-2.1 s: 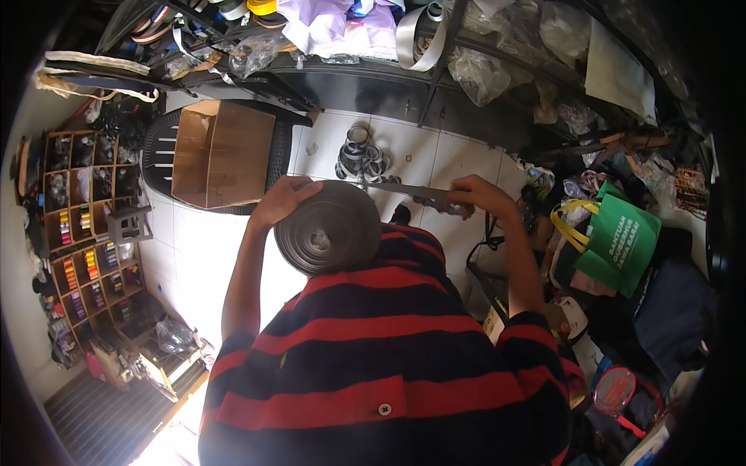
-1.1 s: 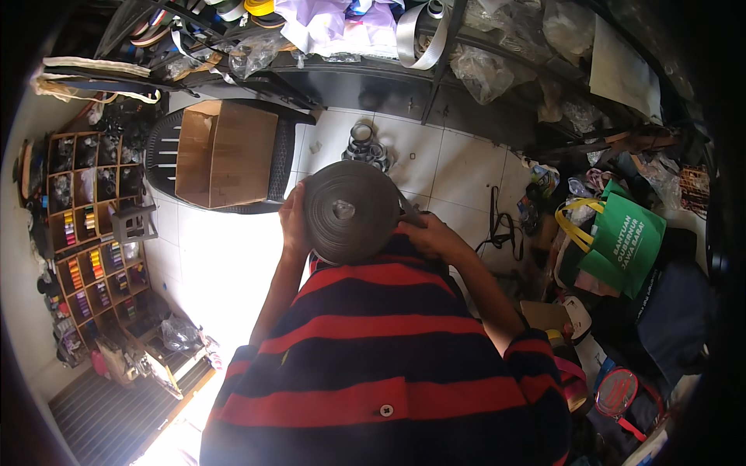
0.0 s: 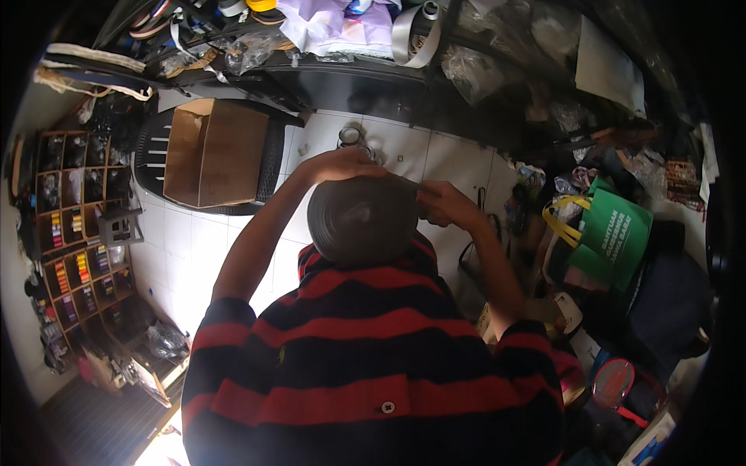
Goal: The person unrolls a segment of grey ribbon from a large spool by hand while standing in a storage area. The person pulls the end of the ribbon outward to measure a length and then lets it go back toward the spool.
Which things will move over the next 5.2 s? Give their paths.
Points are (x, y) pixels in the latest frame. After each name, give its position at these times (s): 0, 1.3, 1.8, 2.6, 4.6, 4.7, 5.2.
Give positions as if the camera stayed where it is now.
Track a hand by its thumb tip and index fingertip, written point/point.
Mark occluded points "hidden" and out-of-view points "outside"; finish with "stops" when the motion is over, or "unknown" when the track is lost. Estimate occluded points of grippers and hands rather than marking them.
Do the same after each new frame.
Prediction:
large spool of grey ribbon: (362, 219) (333, 226) (332, 228) (362, 215) (307, 189) (300, 181) (257, 124)
left hand: (383, 173)/(376, 178) (320, 179)/(323, 190) (309, 183)/(315, 194) (305, 187)/(331, 187) (280, 201)/(280, 173) (272, 184)/(271, 161) (240, 145)/(233, 116)
right hand: (417, 196)/(415, 203) (426, 208)/(430, 202) (444, 194)/(439, 189) (442, 214)/(435, 224) (329, 180)/(348, 165) (320, 171)/(340, 156) (273, 137)/(305, 110)

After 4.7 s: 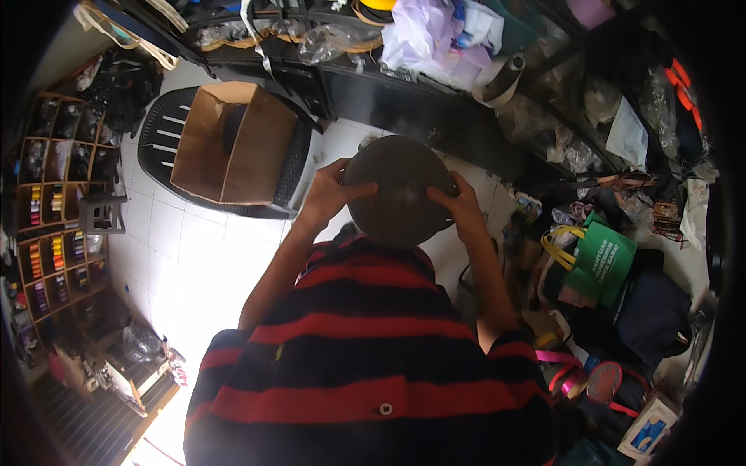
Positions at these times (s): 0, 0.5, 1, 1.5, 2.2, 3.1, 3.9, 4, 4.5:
large spool of grey ribbon: (399, 191) (376, 123) (376, 95) (345, 157) (348, 138) (347, 132) (296, 95) (289, 88) (260, 81)
left hand: (375, 189)/(365, 164) (357, 140)/(342, 106) (348, 106)/(340, 77) (376, 123)/(369, 80) (364, 120)/(356, 94) (387, 108)/(390, 77) (310, 65)/(307, 39) (295, 59)/(294, 30) (255, 38)/(256, 11)
right hand: (428, 185)/(433, 174) (397, 142)/(422, 124) (404, 118)/(428, 100) (378, 149)/(393, 109) (378, 146)/(405, 120) (384, 128)/(403, 106) (476, 128)/(479, 115) (479, 135)/(483, 125) (481, 157)/(483, 142)

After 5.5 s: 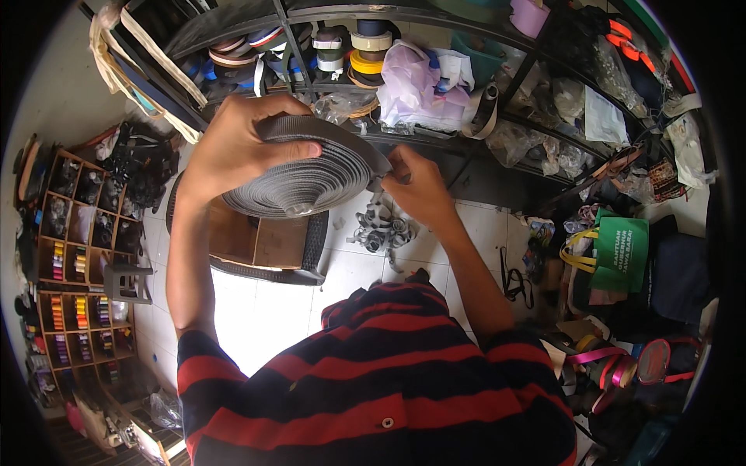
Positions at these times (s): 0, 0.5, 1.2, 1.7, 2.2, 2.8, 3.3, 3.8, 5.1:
large spool of grey ribbon: (301, 170) (297, 188) (293, 193) (300, 209) (291, 205) (285, 202) (295, 216) (296, 217) (270, 204)
left hand: (314, 154)/(308, 126) (308, 168)/(302, 143) (299, 169)/(294, 147) (303, 202)/(303, 167) (302, 194)/(300, 164) (304, 186)/(302, 162) (318, 203)/(317, 177) (315, 210)/(313, 177) (278, 193)/(277, 161)
right hand: (387, 177)/(390, 165) (436, 174)/(438, 163) (423, 207)/(416, 197) (363, 210)/(354, 206) (384, 230)/(381, 219) (403, 207)/(395, 197) (428, 193)/(423, 187) (431, 203)/(426, 196) (424, 227)/(430, 219)

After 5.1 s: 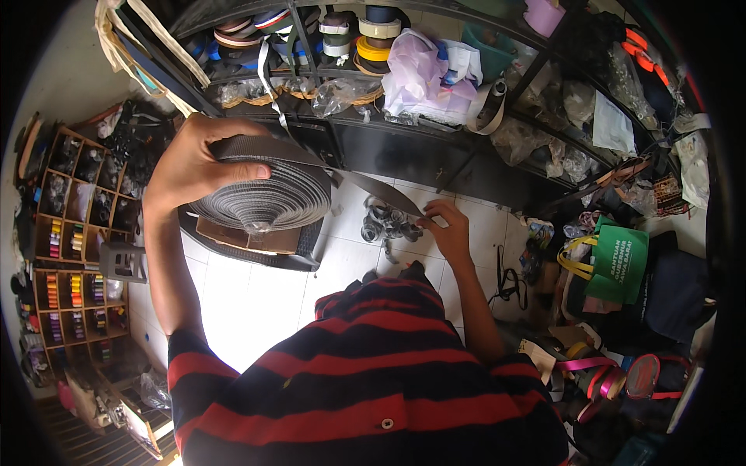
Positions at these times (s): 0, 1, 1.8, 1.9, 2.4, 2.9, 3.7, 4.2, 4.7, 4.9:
large spool of grey ribbon: (262, 188) (348, 193) (368, 213) (367, 217) (337, 217) (310, 218) (279, 223) (456, 220) (448, 181) (455, 186)
left hand: (268, 177)/(269, 144) (413, 177)/(417, 139) (479, 205)/(484, 147) (484, 210)/(487, 150) (456, 210)/(429, 126) (379, 203)/(336, 118) (219, 219)/(182, 142) (443, 232)/(438, 164) (476, 170)/(467, 128) (460, 166)/(434, 133)
right hand: (420, 219)/(427, 212) (482, 199)/(484, 195) (504, 214)/(502, 208) (502, 217)/(499, 210) (508, 220)/(510, 214) (509, 227)/(508, 218) (519, 232)/(514, 226) (510, 214)/(502, 196) (471, 211)/(466, 174) (474, 213)/(468, 185)

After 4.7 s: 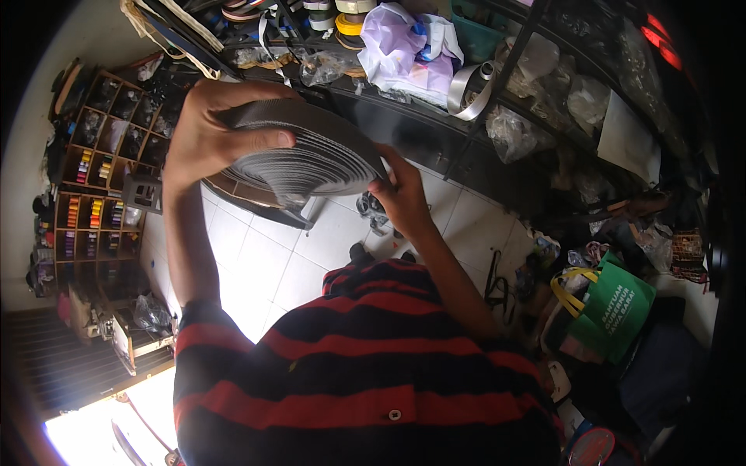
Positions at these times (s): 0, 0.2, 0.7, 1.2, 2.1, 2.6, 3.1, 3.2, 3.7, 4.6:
large spool of grey ribbon: (297, 151) (317, 158) (381, 260) (353, 262) (378, 262) (387, 256) (374, 257) (370, 258) (349, 253) (306, 235)
left hand: (290, 140)/(293, 99) (287, 137)/(281, 107) (391, 212)/(383, 208) (377, 231)/(369, 216) (396, 221)/(389, 213) (359, 203)/(361, 214) (386, 219)/(378, 217) (377, 218)/(371, 218) (339, 215)/(341, 218) (281, 185)/(294, 192)
right hand: (353, 188)/(365, 149) (358, 190)/(366, 161) (400, 242)/(403, 222) (379, 259)/(382, 238) (402, 234)/(405, 226) (406, 227)/(411, 209) (415, 212)/(420, 218) (422, 207)/(429, 226) (379, 238)/(383, 230) (325, 205)/(338, 192)

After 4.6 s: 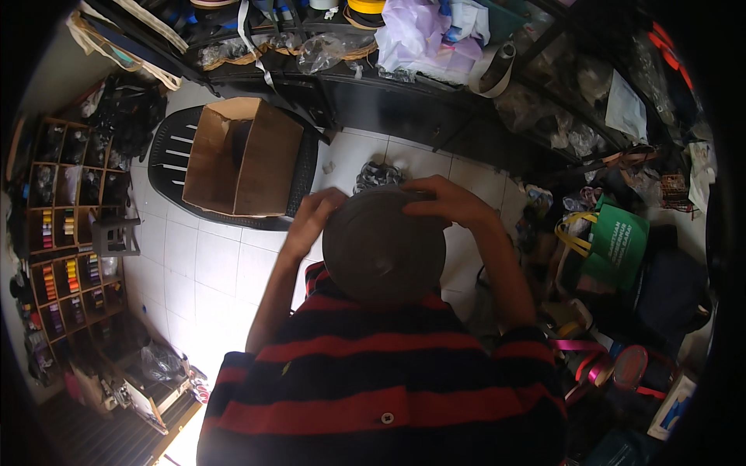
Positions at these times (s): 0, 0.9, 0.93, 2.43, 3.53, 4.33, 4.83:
large spool of grey ribbon: (384, 245) (345, 257) (345, 257) (366, 252) (365, 259) (381, 261) (411, 257)
left hand: (342, 194)/(352, 198) (334, 210)/(332, 214) (334, 211)/(332, 214) (394, 197)/(411, 203) (380, 214)/(386, 213) (393, 217)/(396, 216) (420, 211)/(422, 210)
right hand: (404, 208)/(401, 189) (416, 238)/(418, 251) (415, 238)/(416, 250) (424, 214)/(430, 243) (435, 201)/(438, 190) (475, 205)/(461, 200) (482, 216)/(471, 213)

